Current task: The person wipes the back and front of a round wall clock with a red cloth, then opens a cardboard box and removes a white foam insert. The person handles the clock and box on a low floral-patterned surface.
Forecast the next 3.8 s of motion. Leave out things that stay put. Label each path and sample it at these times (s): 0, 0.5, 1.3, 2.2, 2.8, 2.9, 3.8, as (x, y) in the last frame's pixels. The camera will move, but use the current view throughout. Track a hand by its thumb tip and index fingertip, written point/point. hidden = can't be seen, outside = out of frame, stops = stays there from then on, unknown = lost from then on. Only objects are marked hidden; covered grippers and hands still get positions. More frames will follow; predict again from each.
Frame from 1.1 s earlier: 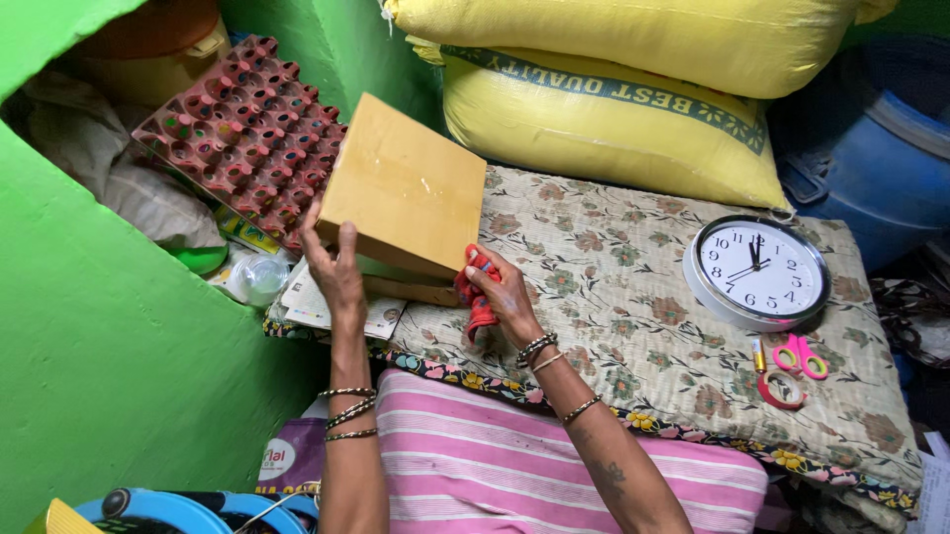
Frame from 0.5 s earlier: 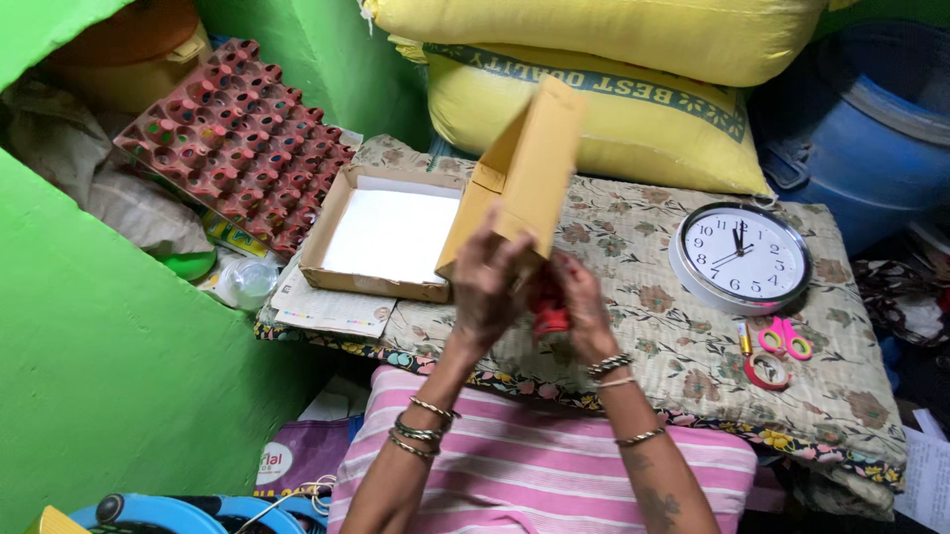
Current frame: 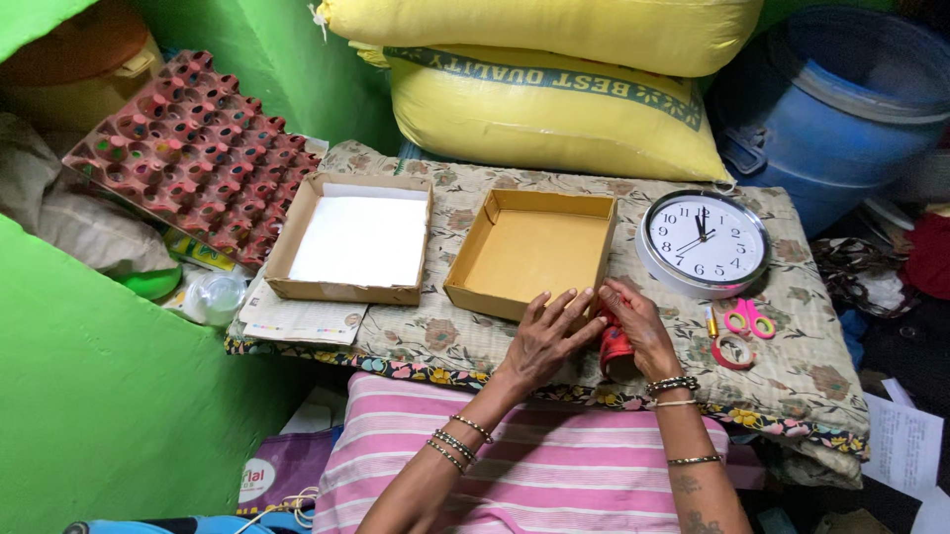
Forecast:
red checked cloth: (615, 338) (621, 329) (663, 298) (660, 326) stops
white foam insert: (361, 239) (361, 239) (361, 239) (354, 244) (356, 231) (358, 228) (452, 218)
left hand: (572, 336)/(602, 318) (529, 316)/(519, 277) (518, 314)/(500, 279) (346, 260)/(318, 241) (314, 255)/(289, 229) (318, 248)/(293, 224) (474, 278)/(469, 249)
right hand: (604, 289)/(596, 280) (613, 289)/(618, 278) (638, 303)/(662, 291) (423, 314)/(418, 295) (381, 313)/(383, 286) (381, 310)/(384, 284) (477, 235)/(472, 230)

